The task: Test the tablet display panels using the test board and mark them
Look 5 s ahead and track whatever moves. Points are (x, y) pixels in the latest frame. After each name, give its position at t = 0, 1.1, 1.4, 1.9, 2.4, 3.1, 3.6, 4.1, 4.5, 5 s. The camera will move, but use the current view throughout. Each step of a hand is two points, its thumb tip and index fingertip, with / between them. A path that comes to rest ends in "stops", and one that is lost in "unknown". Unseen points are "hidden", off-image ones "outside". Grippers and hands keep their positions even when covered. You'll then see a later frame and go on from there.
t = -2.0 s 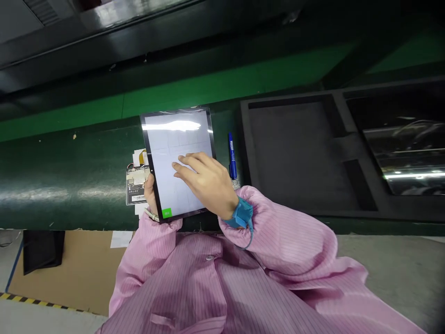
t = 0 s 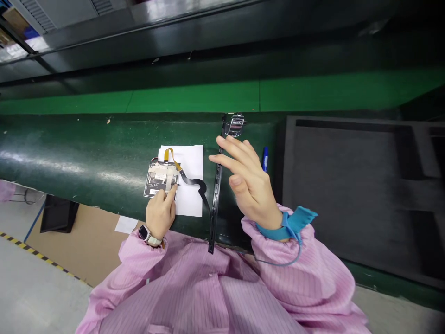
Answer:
tablet display panel: (218, 184) (236, 186) (224, 183) (217, 180) (223, 176) stops
blue marker pen: (265, 159) (265, 159) (265, 159) (265, 159) (265, 159) (265, 159) (271, 152) (257, 198) (322, 205) (247, 209)
blue marker cap: (263, 186) (263, 186) (263, 186) (263, 186) (263, 186) (263, 186) (245, 200) (224, 215) (192, 228) (189, 212)
yellow flex cable of the test board: (170, 155) (170, 155) (172, 160) hidden hidden (179, 164) (171, 157) stops
left hand: (169, 198)/(176, 185) (171, 198)/(175, 194) (174, 167)/(177, 156) (176, 162)/(172, 172) (179, 166)/(176, 174) (176, 158)/(176, 164) (202, 204)/(206, 192) (230, 217)/(220, 229) (195, 224)/(192, 238) (195, 212)/(198, 207)
right hand: (231, 177)/(206, 159) (258, 189)/(262, 167) (244, 186)/(246, 167) (241, 185)/(242, 165) (184, 174)/(182, 177) (191, 162)/(188, 169) (260, 168)/(262, 152) (227, 205)/(222, 214) (269, 198)/(264, 205) (218, 201)/(227, 214)

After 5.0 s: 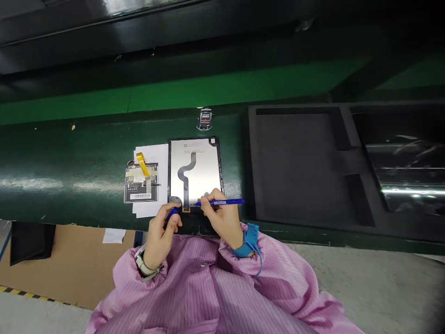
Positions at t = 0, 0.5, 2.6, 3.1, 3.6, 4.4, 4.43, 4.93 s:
tablet display panel: (196, 176) (196, 176) (134, 77) (143, 74) (95, 94) stops
tablet display panel: (405, 161) (405, 161) (405, 161) (405, 161) outside outside outside (341, 153)
blue marker pen: (221, 202) (234, 207) (248, 196) (271, 186) (428, 135) outside outside outside
blue marker cap: (172, 214) (189, 221) (227, 215) hidden hidden hidden hidden hidden
left hand: (177, 213)/(180, 207) (193, 221)/(197, 216) (140, 55)/(141, 63) (162, 40)/(155, 42) (264, 200)/(271, 185) (255, 209)/(259, 200) (255, 210)/(258, 201) (254, 197)/(255, 181)
right hand: (198, 198)/(208, 209) (214, 200)/(221, 213) (228, 193)/(211, 200) (236, 190)/(216, 199) (397, 135)/(415, 128) outside outside outside/(416, 179)

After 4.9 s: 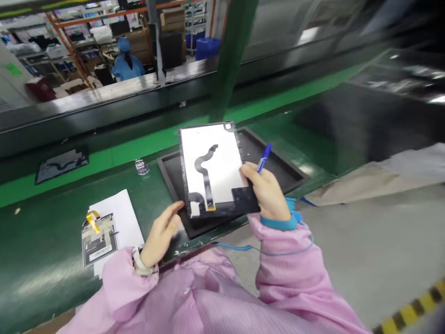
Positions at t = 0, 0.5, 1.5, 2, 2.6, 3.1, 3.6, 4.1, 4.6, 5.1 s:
tablet display panel: (216, 171) (153, 205) (156, 187) (158, 217) (150, 236) (147, 226) (146, 225) (149, 224) (151, 224) (149, 219)
blue marker pen: (264, 161) (202, 176) (189, 196) stops
yellow flex cable of the test board: (92, 221) (92, 221) (92, 221) (92, 221) (92, 221) (92, 221) (92, 208) (102, 211) (107, 212) (82, 226)
left hand: (181, 214)/(184, 203) (142, 217)/(138, 206) (177, 225)/(157, 202) (136, 229)/(122, 211) (135, 238)/(133, 219) (83, 240)/(87, 217) (102, 208)/(112, 210) (109, 210)/(118, 214) (114, 212)/(119, 212) (90, 219)/(60, 209)
right hand: (240, 165)/(242, 174) (204, 185)/(201, 175) (153, 232)/(159, 217) unknown

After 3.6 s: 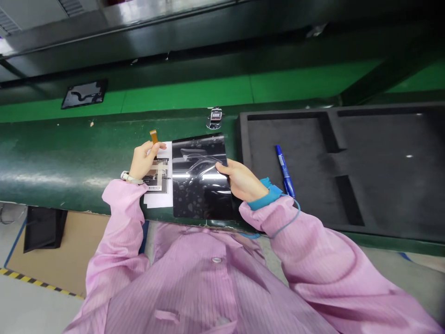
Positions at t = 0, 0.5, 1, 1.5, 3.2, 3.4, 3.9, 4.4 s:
tablet display panel: (202, 178) (202, 178) (200, 178) (205, 174) (226, 178) (237, 180) (257, 171) (251, 168)
blue marker pen: (284, 171) (284, 171) (284, 171) (284, 171) (259, 158) (279, 159) (332, 162) (284, 156)
yellow flex cable of the test board: (154, 138) (165, 146) (169, 149) (157, 156) stops
black foam tray: (339, 167) (339, 167) (339, 167) (339, 167) (339, 167) (339, 167) (339, 167) (312, 165)
left hand: (159, 143)/(165, 149) (166, 148)/(170, 155) (168, 151)/(172, 153) (149, 149)/(124, 128) (206, 198)/(202, 188) (223, 195)/(218, 187) (248, 182)/(239, 181) (216, 204)/(229, 193)
right hand: (209, 164)/(212, 165) (209, 162)/(211, 164) (208, 152)/(214, 148) (227, 147)/(230, 151) (236, 191)/(240, 178) (274, 184)/(264, 167) (295, 176)/(302, 178) unknown

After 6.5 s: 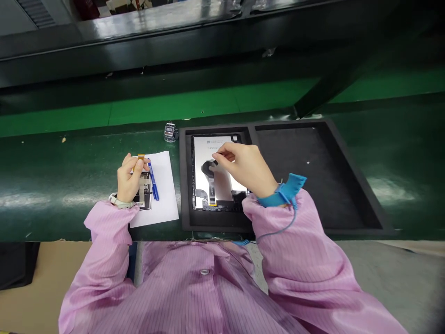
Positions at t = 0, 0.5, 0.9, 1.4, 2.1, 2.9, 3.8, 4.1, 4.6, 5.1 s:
yellow flex cable of the test board: (140, 158) (155, 170) (163, 176) (164, 181) (165, 184) stops
left hand: (142, 160)/(147, 171) (157, 170)/(159, 180) (167, 176)/(167, 185) (170, 178)/(166, 189) (171, 182)/(167, 192) (170, 181)/(166, 192) (171, 182)/(167, 193) stops
right hand: (213, 156)/(215, 161) (181, 172)/(177, 178) (180, 185)/(173, 182) (180, 182)/(170, 181) stops

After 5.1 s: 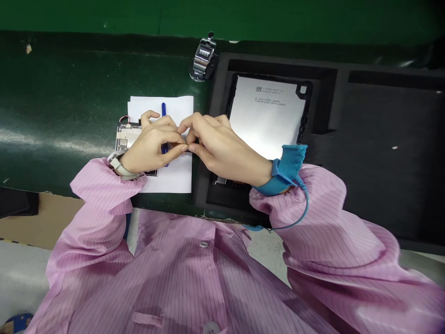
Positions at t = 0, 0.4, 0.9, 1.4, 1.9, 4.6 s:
tablet display panel: (264, 132) (264, 132) (255, 135) (277, 123) (239, 97) (218, 112)
yellow flex cable of the test board: (182, 144) (180, 141) (161, 122) stops
left hand: (189, 145)/(180, 155) (177, 131)/(175, 138) (240, 209)/(221, 178) (229, 211)/(226, 180) (153, 174)/(145, 157) (141, 110)/(200, 113)
right hand: (195, 144)/(180, 138) (245, 147)/(236, 117) (278, 168)/(297, 146) (323, 172)/(355, 121) (199, 184)/(221, 127) (228, 158)/(235, 128)

